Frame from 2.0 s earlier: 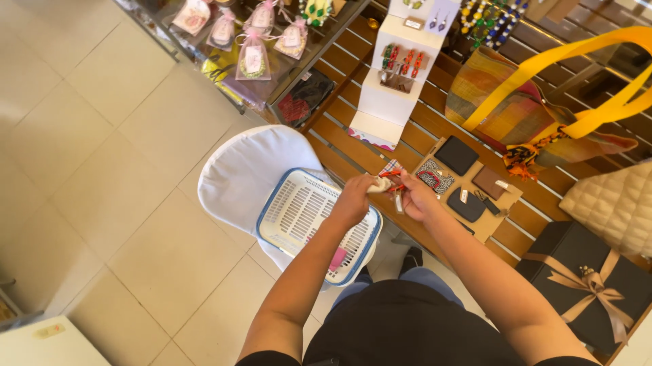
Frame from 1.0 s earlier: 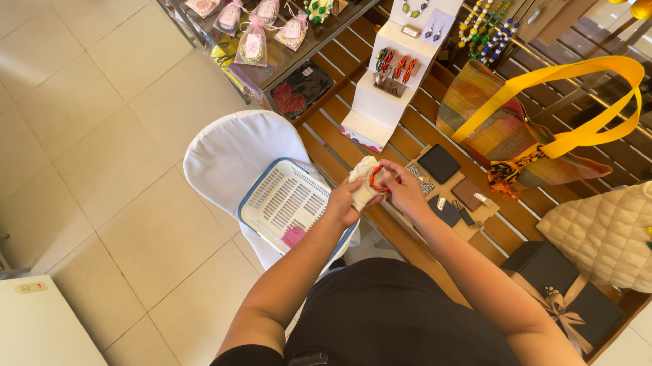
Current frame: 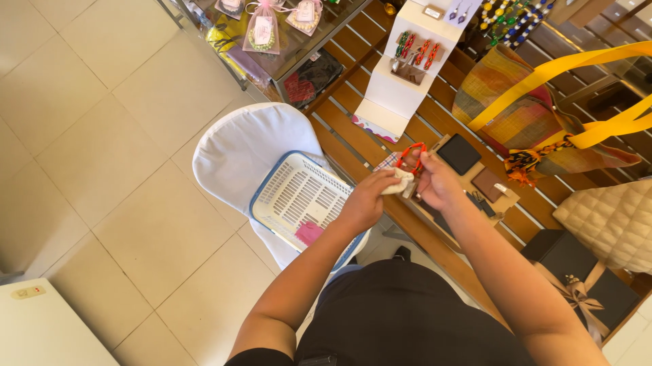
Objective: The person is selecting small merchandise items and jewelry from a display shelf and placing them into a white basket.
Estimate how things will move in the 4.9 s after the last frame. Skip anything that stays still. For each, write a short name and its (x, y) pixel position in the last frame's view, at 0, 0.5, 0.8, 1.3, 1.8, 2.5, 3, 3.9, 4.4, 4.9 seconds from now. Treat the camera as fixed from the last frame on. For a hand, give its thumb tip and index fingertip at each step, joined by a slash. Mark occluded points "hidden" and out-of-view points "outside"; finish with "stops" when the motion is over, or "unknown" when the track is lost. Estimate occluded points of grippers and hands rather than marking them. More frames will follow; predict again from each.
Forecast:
cream cleaning cloth: (398, 182) (381, 165) (392, 153) (393, 125) (384, 125) (384, 132) (383, 142) (413, 168) (391, 157) (409, 140)
red beaded bracelet with tag: (412, 159) (396, 159) (408, 144) (420, 106) (407, 108) (403, 98) (404, 102) stops
dark red beaded bracelet with tag: (439, 167) (439, 167) (439, 167) (439, 167) (439, 167) (439, 167) (439, 167) (437, 179) (439, 165) (457, 145)
left hand: (380, 189)/(401, 180) (381, 171)/(385, 153) (386, 155)/(388, 138) (388, 126)/(387, 112) (377, 126)/(373, 116) (379, 134)/(376, 123) (378, 143)/(376, 132) (412, 169)/(412, 159) (388, 157)/(386, 147) (405, 144)/(408, 129)
right hand: (425, 152)/(416, 151) (408, 157)/(396, 155) (403, 154)/(403, 145) (417, 119)/(413, 109) (410, 117)/(397, 109) (423, 117)/(412, 111) (419, 124)/(415, 116) (441, 185)/(444, 180) (440, 164)/(442, 161) (458, 139)/(454, 152)

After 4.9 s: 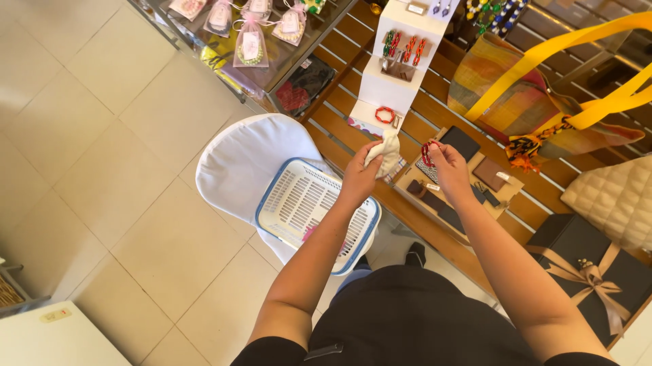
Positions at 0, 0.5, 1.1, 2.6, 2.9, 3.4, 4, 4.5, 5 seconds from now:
cream cleaning cloth: (385, 153) (442, 156) (427, 163) (388, 172) (387, 180) (367, 169) (358, 151) (359, 154) (363, 127)
dark red beaded bracelet with tag: (429, 155) (449, 152) (456, 155) (415, 177) (394, 179) (381, 161) (379, 114) (371, 94) (382, 97)
left hand: (381, 157)/(383, 142) (424, 172)/(450, 166) (427, 161)/(425, 147) (376, 171)/(378, 168) (380, 175)/(381, 171) (360, 162)/(362, 159) (347, 149)/(346, 147) (349, 151)/(347, 151) (355, 123)/(351, 125)
right hand: (433, 146)/(431, 158) (461, 141)/(446, 146) (470, 140)/(459, 145) (424, 172)/(420, 168) (398, 174)/(397, 169) (385, 152)/(386, 153) (386, 101)/(389, 104) (380, 79)/(382, 83) (389, 79)/(391, 82)

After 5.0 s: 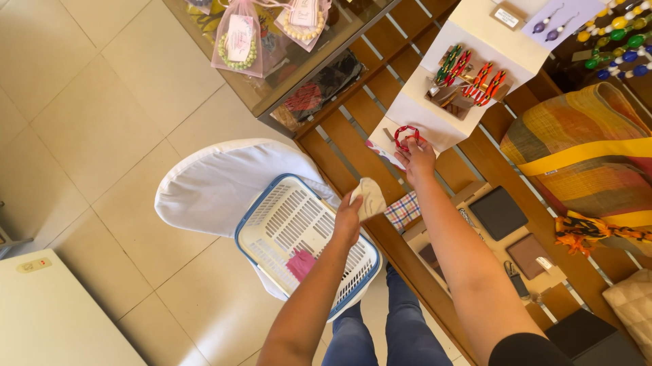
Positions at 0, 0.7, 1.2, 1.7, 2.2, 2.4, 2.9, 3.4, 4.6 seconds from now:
cream cleaning cloth: (369, 198) (386, 183) (373, 166) (376, 168) (391, 225) (382, 239) (368, 321) outside outside
red beaded bracelet with tag: (410, 137) (410, 137) (410, 137) (413, 153) (401, 164) stops
dark red beaded bracelet with tag: (405, 138) (412, 142) (410, 149) (403, 146) (390, 162) stops
left hand: (358, 194)/(355, 189) (393, 161)/(398, 157) (384, 142)/(382, 143) (380, 139)/(365, 129) (378, 217)/(381, 214) (370, 237)/(374, 234) (356, 324)/(360, 296) outside/(383, 347) outside
right hand: (415, 136)/(418, 138) (426, 141)/(425, 142) (417, 152)/(418, 154) (417, 159)/(421, 155) (400, 225)/(402, 219) (392, 232)/(397, 229) (373, 306)/(383, 289) (393, 365)/(403, 342) outside

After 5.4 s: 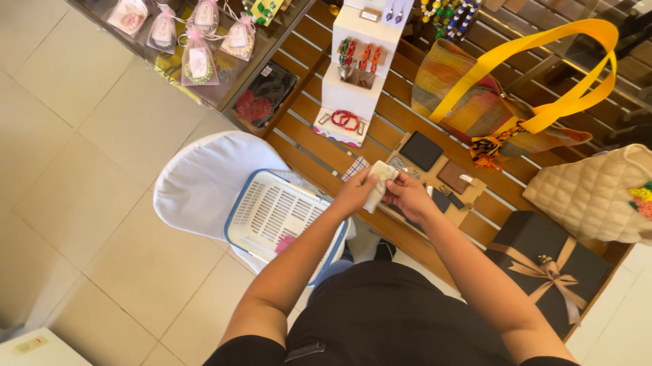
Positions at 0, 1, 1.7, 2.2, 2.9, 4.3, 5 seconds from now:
cream cleaning cloth: (379, 184) (339, 129) (357, 85) (368, 90) (376, 95) (325, 158) (359, 191)
bunch of orange patterned bracelets: (370, 58) (370, 58) (361, 71) (374, 77) (384, 77) (349, 181) (378, 197)
left hand: (378, 176)/(377, 169) (340, 130)/(335, 119) (356, 89)/(349, 61) (368, 92)/(373, 66) (373, 101)/(380, 76) (324, 167)/(326, 153) (344, 195)/(360, 188)
right hand: (385, 181)/(384, 173) (377, 109)/(377, 108) (376, 64)/(379, 73) (374, 59)/(377, 69) (382, 70)/(385, 77) (359, 174)/(353, 170) (395, 186)/(380, 186)

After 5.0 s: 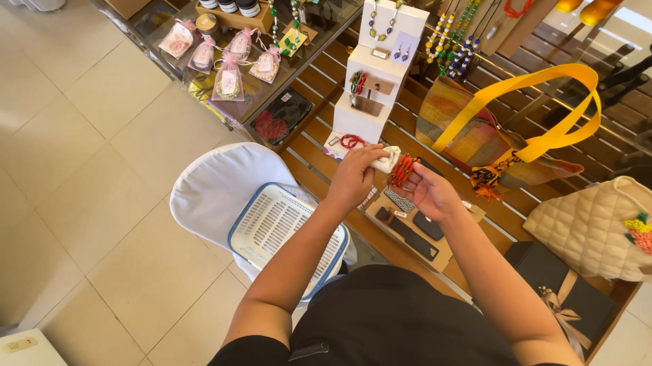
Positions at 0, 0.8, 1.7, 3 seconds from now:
cream cleaning cloth: (386, 159) (402, 173) (383, 159) (375, 166)
bunch of orange patterned bracelets: (402, 171) (412, 153) (413, 167) (392, 159)
left hand: (370, 163)/(388, 155) (389, 181)/(406, 172) (368, 166)/(384, 155) (374, 165)/(373, 149)
right hand: (420, 163)/(404, 163) (420, 153)/(410, 152) (423, 157)/(415, 162) (385, 166)/(386, 156)

